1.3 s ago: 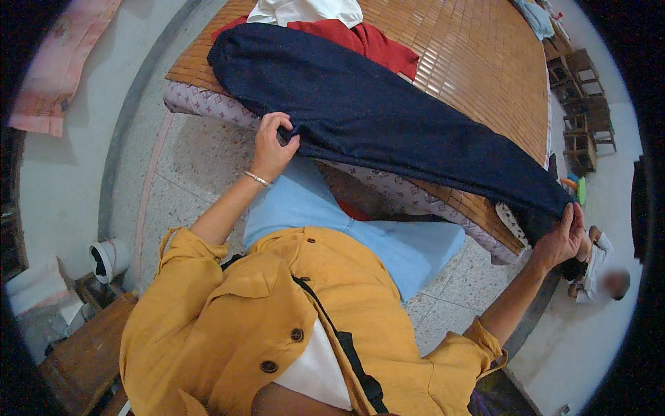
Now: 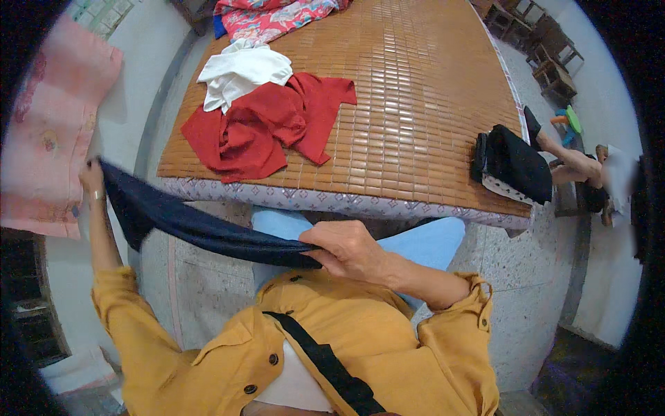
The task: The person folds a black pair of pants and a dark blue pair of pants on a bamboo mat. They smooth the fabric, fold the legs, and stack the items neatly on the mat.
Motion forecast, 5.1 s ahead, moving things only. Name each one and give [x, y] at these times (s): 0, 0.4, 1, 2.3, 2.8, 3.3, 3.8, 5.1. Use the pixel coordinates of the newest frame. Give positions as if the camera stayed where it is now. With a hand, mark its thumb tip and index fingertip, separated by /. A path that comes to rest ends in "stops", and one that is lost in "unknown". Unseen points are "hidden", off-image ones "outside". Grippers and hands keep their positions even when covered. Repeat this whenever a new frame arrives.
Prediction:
dark blue pants: [192, 227] [341, 86] [392, 110] [395, 117] [386, 130] [382, 142] [396, 142] [395, 115]
left hand: [97, 149]/[96, 148] outside [342, 167]/[334, 154] [345, 186]/[348, 184] [328, 202]/[331, 201] [318, 215]/[321, 219] [320, 176]/[326, 168] [382, 64]/[373, 45]
right hand: [315, 252]/[309, 241] [390, 209]/[390, 206] [409, 199]/[407, 199] [427, 209]/[429, 202] [417, 233]/[413, 226] [408, 252]/[405, 242] [491, 236]/[495, 218] [452, 75]/[452, 70]

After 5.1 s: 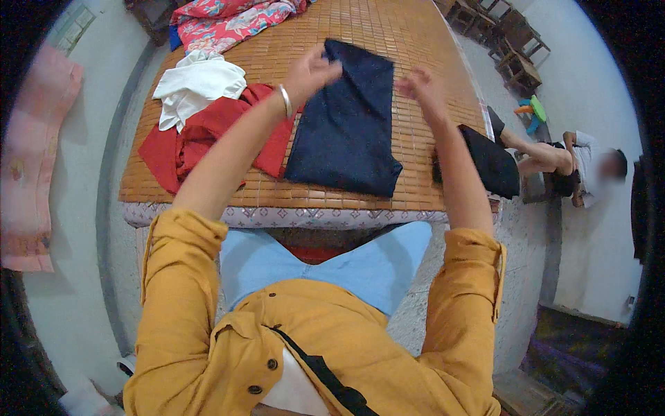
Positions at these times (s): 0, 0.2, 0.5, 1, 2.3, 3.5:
dark blue pants: [346, 123] [346, 123] [345, 127] [345, 127] [314, 158] [316, 159]
left hand: [330, 72]/[321, 52] [309, 163]/[305, 132] [302, 184]/[287, 160] [298, 171]/[291, 164] [248, 146]/[250, 132] [281, 194]/[281, 172]
right hand: [405, 77]/[404, 71] [380, 158]/[385, 147] [376, 191]/[397, 179] [378, 181]/[387, 177] [329, 198]/[327, 186] [359, 110]/[372, 99]

